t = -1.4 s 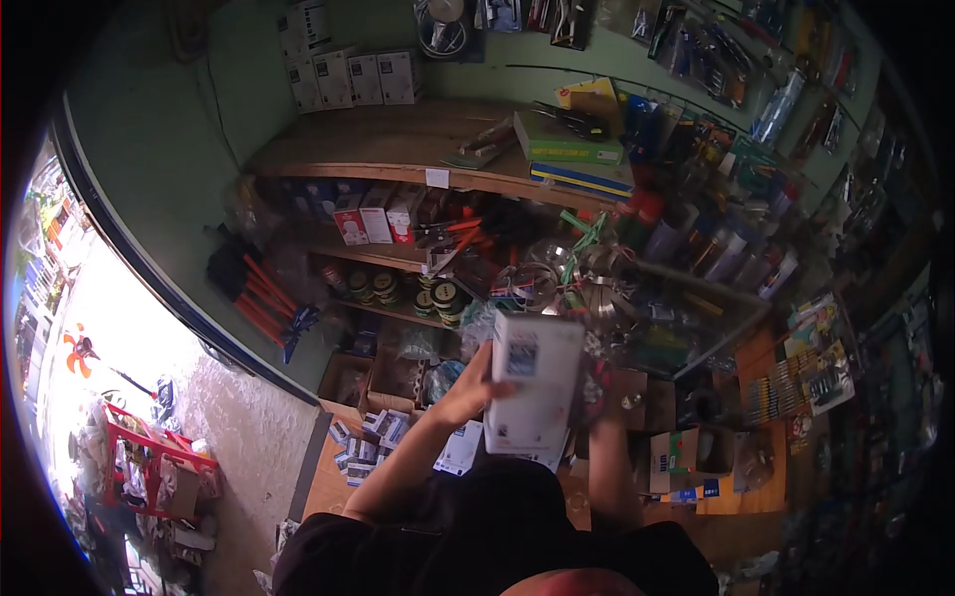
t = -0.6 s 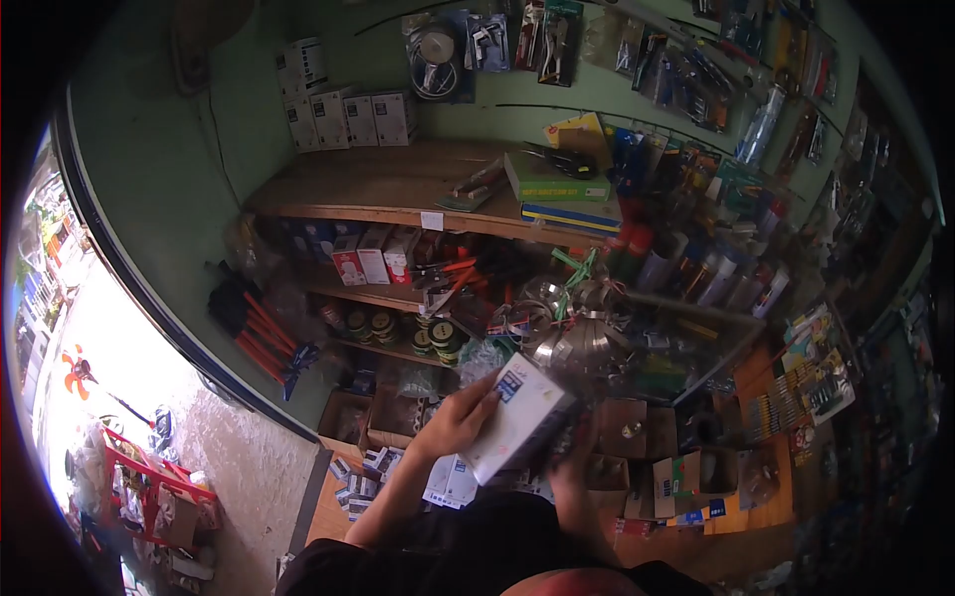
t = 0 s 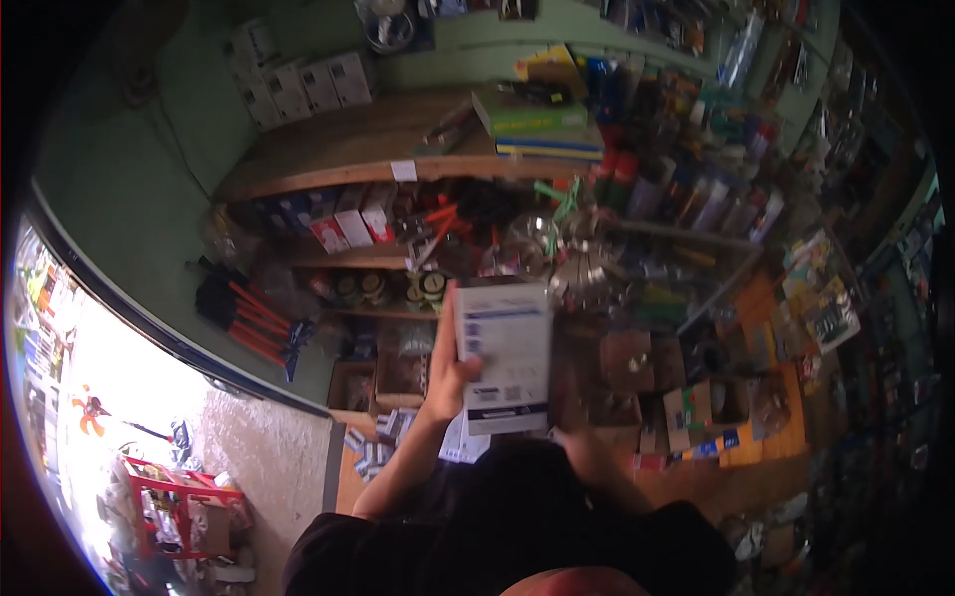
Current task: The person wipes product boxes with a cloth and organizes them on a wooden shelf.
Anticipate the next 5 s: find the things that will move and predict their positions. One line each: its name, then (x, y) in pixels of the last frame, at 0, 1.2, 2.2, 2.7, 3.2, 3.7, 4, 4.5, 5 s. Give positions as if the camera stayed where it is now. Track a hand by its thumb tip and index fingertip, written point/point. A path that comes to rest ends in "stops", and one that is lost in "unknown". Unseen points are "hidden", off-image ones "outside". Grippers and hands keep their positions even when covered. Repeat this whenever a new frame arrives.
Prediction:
white light bulb box: (503, 358) (472, 352) (527, 421) (571, 414) (565, 421) stops
multicolored patterned cloth: (564, 380) (529, 424) (647, 481) (630, 533) (646, 477) (539, 399) (451, 367) (324, 144) (326, 149)
left hand: (476, 363)/(457, 295) (514, 393)/(422, 350) (559, 417)/(525, 388) (596, 412)/(573, 384) (592, 412)/(577, 388) (505, 394)/(500, 371) (460, 376)/(441, 349) (267, 246)/(260, 228) (246, 70)/(230, 62)
right hand: (555, 329)/(534, 308) (546, 408)/(519, 407) (643, 469)/(638, 466) (620, 523)/(620, 519) (642, 460)/(637, 456) (547, 414)/(547, 390) (445, 365)/(447, 337) (334, 157)/(332, 133) (326, 166)/(332, 135)

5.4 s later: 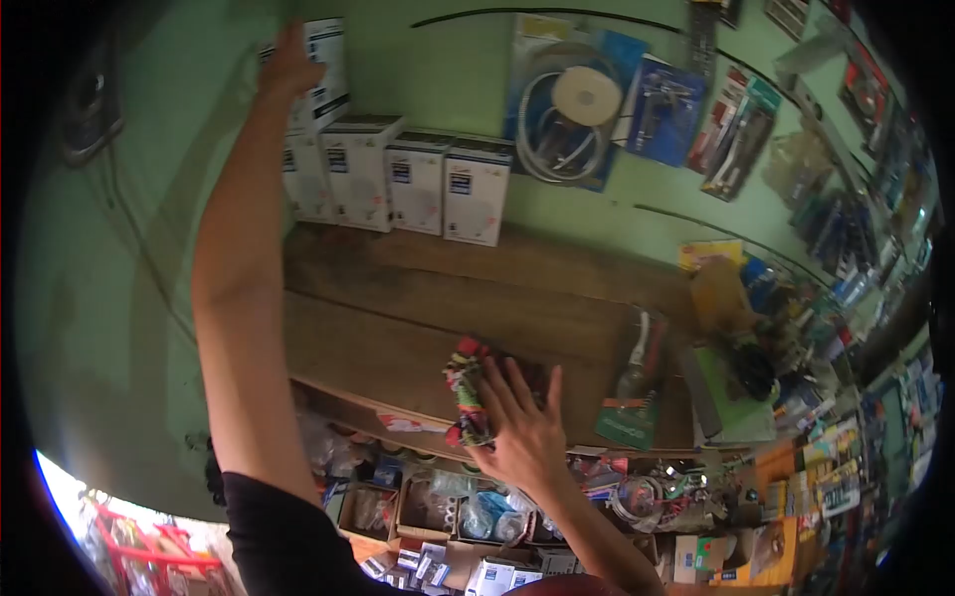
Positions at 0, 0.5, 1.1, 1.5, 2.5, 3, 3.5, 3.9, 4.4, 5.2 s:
multicolored patterned cloth: (477, 390) (484, 391) (480, 404) (483, 398) (470, 414) outside (629, 586) (639, 588) (694, 584) outside
large white light bulb box: (310, 72) (295, 84) (300, 95) (300, 98) outside outside outside outside outside outside
left hand: (325, 53)/(301, 11) (297, 64)/(244, 44) (303, 111)/(266, 74) (311, 106)/(262, 60) outside outside outside/(623, 588) outside outside outside
right hand: (471, 434)/(488, 375) (472, 440)/(486, 383) (472, 439)/(491, 390) (473, 442)/(489, 391) (481, 432)/(478, 397) outside outside/(628, 585) (655, 582)/(631, 580) (711, 584)/(685, 586) outside

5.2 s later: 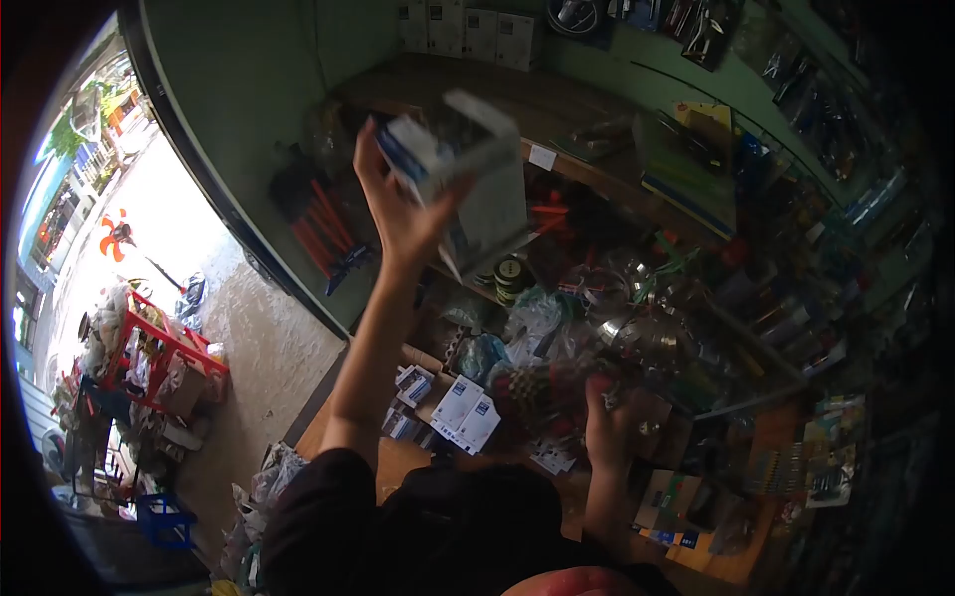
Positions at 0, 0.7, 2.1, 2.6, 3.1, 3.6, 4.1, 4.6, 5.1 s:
multicolored patterned cloth: (549, 396) (518, 363) (371, 121) outside (502, 11) (508, 8) (515, 6) outside outside
large white light bulb box: (466, 182) (478, 57) (604, 69) stops
left hand: (482, 181)/(384, 122) (489, 76)/(433, 33) (366, 125)/(368, 121) (481, 6)/outside (546, 30)/(537, 9) outside (519, 13)/(507, 9) outside (473, 2)/outside
right hand: (590, 383)/(590, 366) (553, 344)/(555, 338) (569, 74)/(622, 57) (495, 79)/(501, 80) (500, 79)/(508, 85) (502, 81)/(513, 90) (500, 84)/(513, 93) stops

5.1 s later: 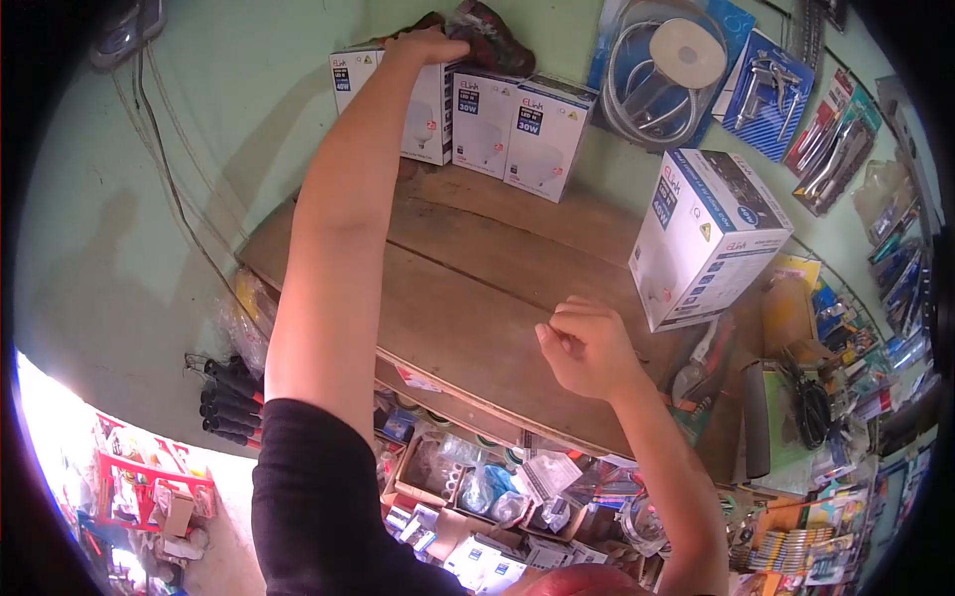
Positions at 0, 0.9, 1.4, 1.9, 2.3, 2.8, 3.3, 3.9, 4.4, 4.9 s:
multicolored patterned cloth: (477, 39) (463, 58) (358, 44) (397, 506) outside outside outside outside outside (598, 508)
large white light bulb box: (706, 238) (706, 238) (706, 238) (706, 238) (706, 238) (695, 251) (754, 432) (436, 255) (349, 487) (414, 267)
left hand: (461, 53)/(449, 38) (456, 58)/(458, 41) (332, 45)/(338, 30) (381, 493)/(380, 487) outside/(397, 595) outside outside outside (408, 571)/(387, 522) (512, 271)/(362, 216)
right hand: (542, 333)/(570, 350) (543, 336)/(571, 352) (550, 335)/(569, 349) (557, 328)/(565, 330) (689, 279)/(727, 271) (688, 264)/(771, 206) (716, 496)/(891, 424) (367, 244)/(479, 130) (544, 508)/(570, 465) (606, 481)/(622, 471)

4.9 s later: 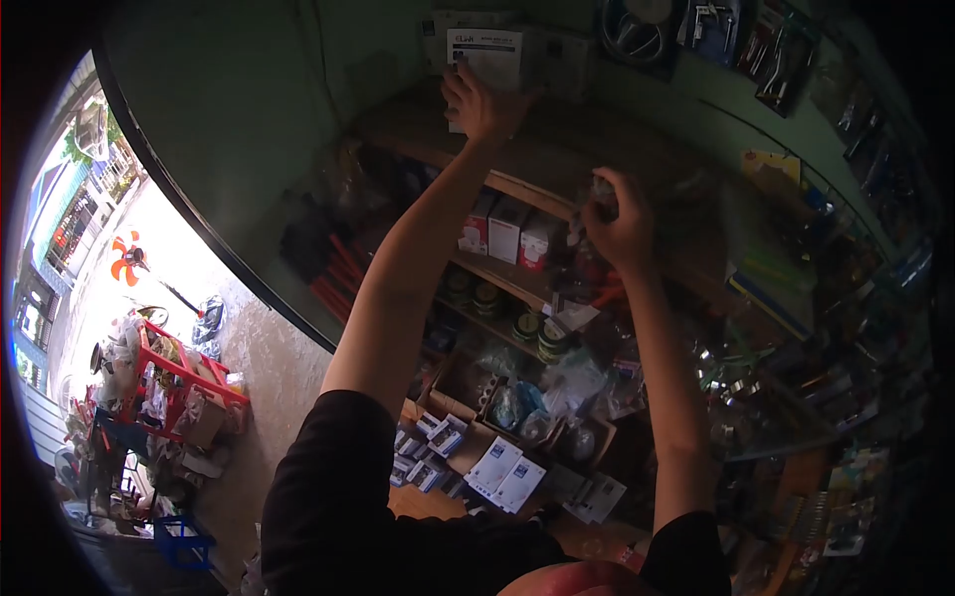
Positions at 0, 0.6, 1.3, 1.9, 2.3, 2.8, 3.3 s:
large white light bulb box: (483, 77) (465, 70) (469, 54) (435, 50) (427, 48) (436, 46) hidden
left hand: (534, 96)/(459, 61) (497, 89)/(422, 47) (479, 67)/(435, 27) (440, 59)/(399, 31) (438, 66)/(406, 39) (465, 74)/(456, 57) (501, 553)/(498, 556)

